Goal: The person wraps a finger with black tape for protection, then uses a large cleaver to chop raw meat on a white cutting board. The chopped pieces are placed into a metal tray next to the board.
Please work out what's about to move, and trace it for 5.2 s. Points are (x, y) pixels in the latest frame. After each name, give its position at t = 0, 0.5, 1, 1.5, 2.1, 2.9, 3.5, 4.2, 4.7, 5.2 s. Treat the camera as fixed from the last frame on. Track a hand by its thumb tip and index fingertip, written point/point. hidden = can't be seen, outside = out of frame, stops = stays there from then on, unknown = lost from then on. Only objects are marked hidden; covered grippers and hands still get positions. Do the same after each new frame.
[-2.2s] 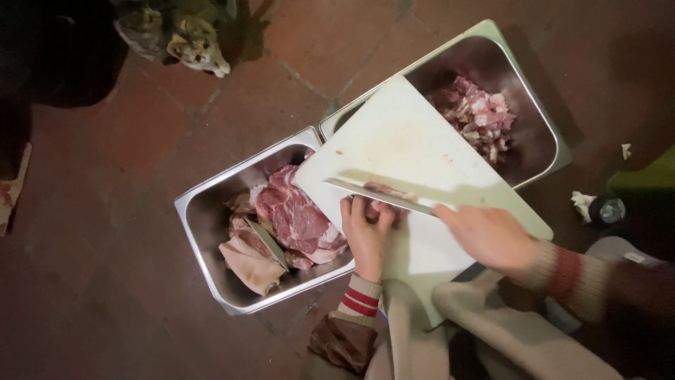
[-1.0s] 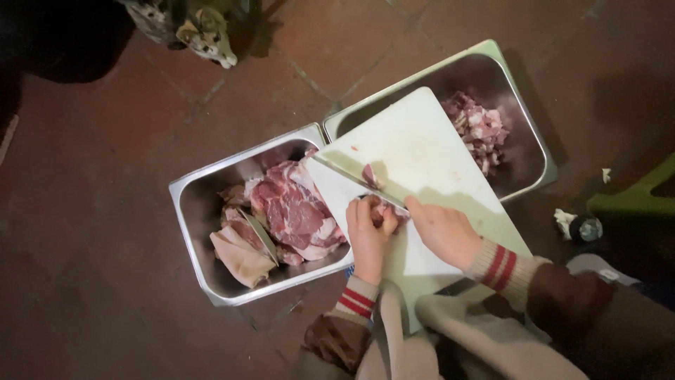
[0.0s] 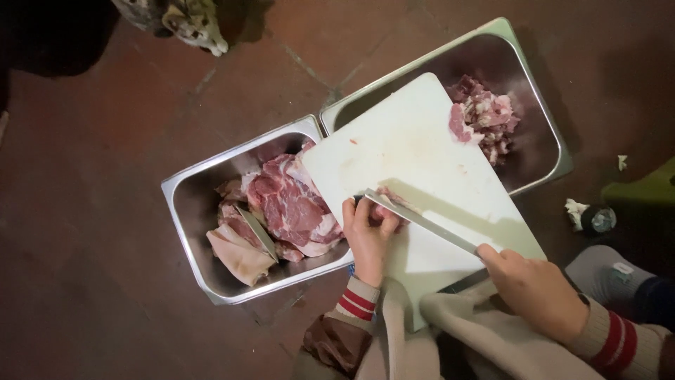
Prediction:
large steel cleaver: (427, 224) (425, 218) (402, 207) (448, 158) (517, 123) (483, 137) (426, 179) (365, 196) (357, 186) (349, 183)
left hand: (392, 210)/(381, 205) (388, 205)/(376, 199) (387, 205)/(375, 197) (385, 219)/(379, 206) (402, 229)/(389, 207) (379, 226)/(365, 205) (380, 215)/(363, 197) stops
right hand: (515, 278)/(498, 270) (493, 260)/(475, 254) (452, 250)/(447, 244) (490, 213)/(489, 211) (537, 192)/(535, 169) (508, 205)/(505, 211) (472, 237)/(463, 217) (433, 242)/(415, 220) (419, 237)/(405, 215) (411, 223)/(393, 209)

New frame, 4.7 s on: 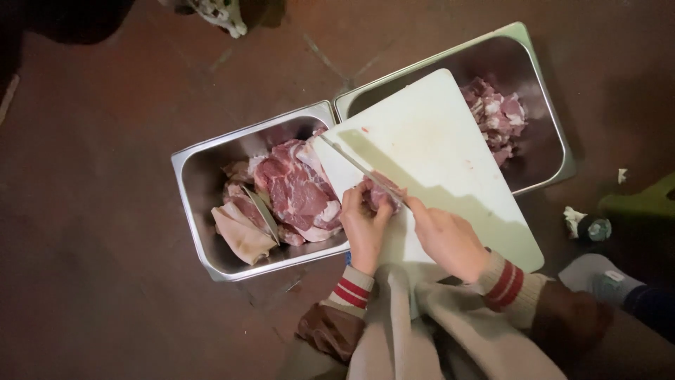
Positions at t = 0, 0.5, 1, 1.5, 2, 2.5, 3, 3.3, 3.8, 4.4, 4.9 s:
large steel cleaver: (366, 171) (358, 167) (445, 181) (378, 203) (379, 197) (396, 197) (474, 150) (534, 119) (512, 149) (416, 210) (404, 209)
small chunk of raw meat: (382, 194) (380, 192) (378, 197) (375, 194) (374, 192) (382, 200) (379, 193) (384, 195) (395, 189) (381, 190) (381, 196)
left hand: (386, 199)/(370, 186) (382, 201)/(370, 186) (374, 203)/(366, 190) (373, 203)/(361, 193) (372, 201)/(365, 191) (377, 203)/(369, 189) (371, 206)/(362, 184) (389, 205)/(371, 177) (396, 193)/(395, 173) (375, 197)/(373, 185) (377, 197)/(367, 187)
right hand: (422, 225)/(409, 203) (415, 211)/(399, 197) (480, 240)/(476, 224) (448, 255)/(425, 223) (445, 244)/(424, 220) (459, 249)/(439, 221) (505, 215)/(505, 222) (548, 192)/(551, 207) (542, 215)/(538, 213) (460, 259)/(450, 244) (464, 259)/(447, 233)

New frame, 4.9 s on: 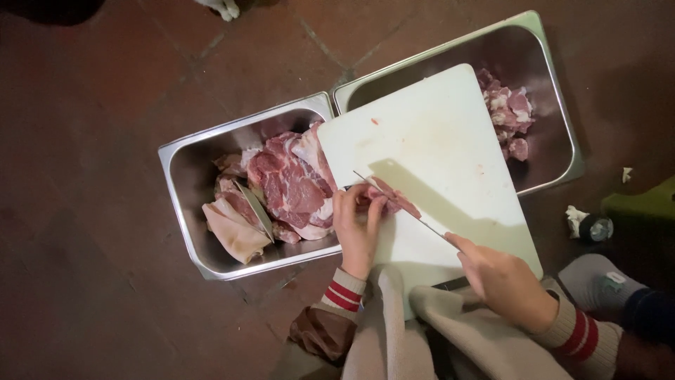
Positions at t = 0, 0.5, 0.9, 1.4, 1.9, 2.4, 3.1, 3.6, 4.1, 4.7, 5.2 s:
large steel cleaver: (406, 209) (388, 189) (367, 178) (415, 212) (430, 171) (411, 202) (424, 206) (418, 210) (385, 188) (366, 177) (365, 183)
right hand: (468, 262)/(450, 235) (439, 238)/(428, 223) (420, 227)/(411, 209) (464, 265)/(450, 244) (475, 235)/(469, 225) (476, 242)/(457, 222) (479, 250)/(465, 230) (476, 259)/(461, 240) (436, 236)/(429, 218) (417, 226)/(411, 210) (410, 219)/(404, 202)

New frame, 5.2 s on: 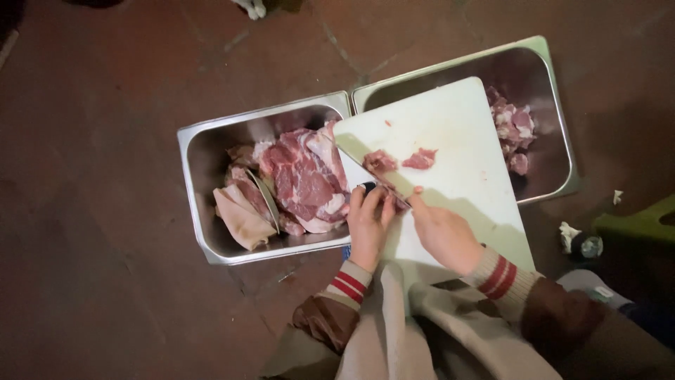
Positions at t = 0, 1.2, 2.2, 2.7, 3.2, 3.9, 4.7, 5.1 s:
large steel cleaver: (377, 178) (510, 187) (495, 163) (460, 176) (447, 180) (403, 204) (411, 198) (429, 201)
small chunk of raw meat: (392, 199) (389, 188) (397, 202) (407, 186) (401, 181) (398, 180) (397, 175) (385, 188)
left hand: (388, 198)/(384, 192) (486, 177)/(508, 132) (401, 205)/(397, 206) (396, 187)/(389, 176) (411, 192)/(393, 184) (388, 197)/(383, 177) (394, 188)/(388, 184) (392, 189)/(389, 193)
right hand: (418, 216)/(412, 200) (535, 221)/(561, 205) (516, 234)/(510, 229) (490, 243)/(498, 254) (485, 242)/(470, 235) (468, 259)/(448, 220) (473, 255)/(452, 220) (497, 253)/(470, 221)

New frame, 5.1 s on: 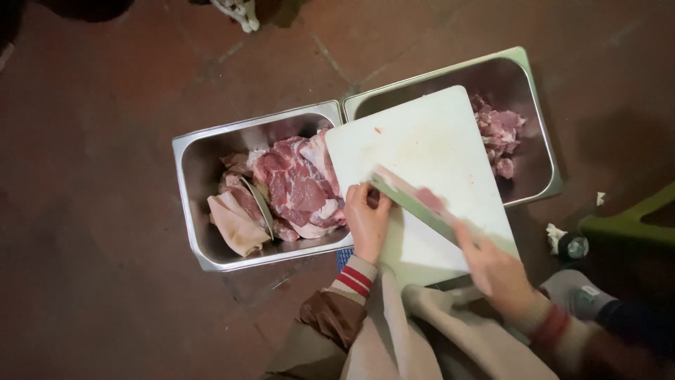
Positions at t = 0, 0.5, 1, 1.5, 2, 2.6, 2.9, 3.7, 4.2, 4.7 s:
large steel cleaver: (419, 206) (409, 214) (388, 198) (357, 173) (414, 194) (382, 200) (448, 167) (414, 206) (433, 191) (430, 195)
small chunk of raw meat: (376, 193) (384, 183) (384, 182) (378, 174) (384, 189) (389, 186) (388, 187) (388, 184) (397, 179) (397, 183)
left hand: (382, 194)/(379, 198) (377, 198)/(374, 194) (382, 193)/(377, 189) (383, 195)/(376, 196) (372, 195)/(369, 186) (380, 204)/(377, 188) (383, 191)/(381, 190) (377, 195)/(377, 190) (395, 182)/(394, 174) (400, 181)/(396, 175)
right hand: (484, 256)/(458, 225) (474, 259)/(452, 236) (451, 254)/(430, 218) (419, 219)/(401, 193) (475, 242)/(456, 220) (445, 254)/(424, 218) (480, 233)/(473, 214) (482, 248)/(456, 227) (474, 244)/(460, 232) (475, 243)/(472, 242)

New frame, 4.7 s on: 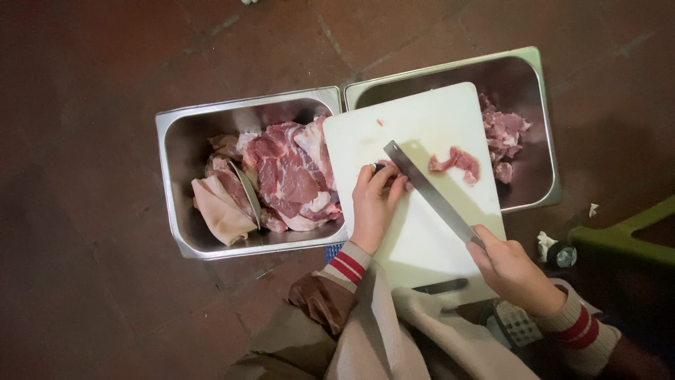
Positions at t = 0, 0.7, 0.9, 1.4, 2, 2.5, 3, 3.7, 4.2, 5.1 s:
large steel cleaver: (430, 194) (427, 188) (397, 159) (393, 167) (425, 169) (445, 170) (547, 143) (533, 174) (530, 183) (528, 168)
small chunk of raw meat: (399, 179) (397, 180) (396, 179) (393, 185) (386, 187) (377, 186) (479, 155) hidden hidden hidden
pale piece of pork skin: (221, 210) (221, 210) (221, 210) (221, 210) (221, 210) (221, 210) (221, 210) (221, 210) (207, 209) (203, 150)
left hand: (401, 178)/(398, 171) (400, 177)/(398, 172) (398, 178)/(395, 173) (396, 184)/(393, 183) (388, 187)/(375, 173) (376, 181)/(375, 177) (458, 174)/(484, 149) (265, 187)/(254, 167) (219, 195)/(199, 171) (298, 165)/(312, 121)
right hand: (473, 248)/(469, 246) (465, 238)/(471, 219) (437, 208)/(436, 199) (423, 212)/(423, 199) (448, 228)/(453, 223) (471, 231)/(484, 246) (530, 214)/(528, 228) (535, 201)/(538, 222) (525, 205)/(532, 220) (522, 206)/(537, 226)

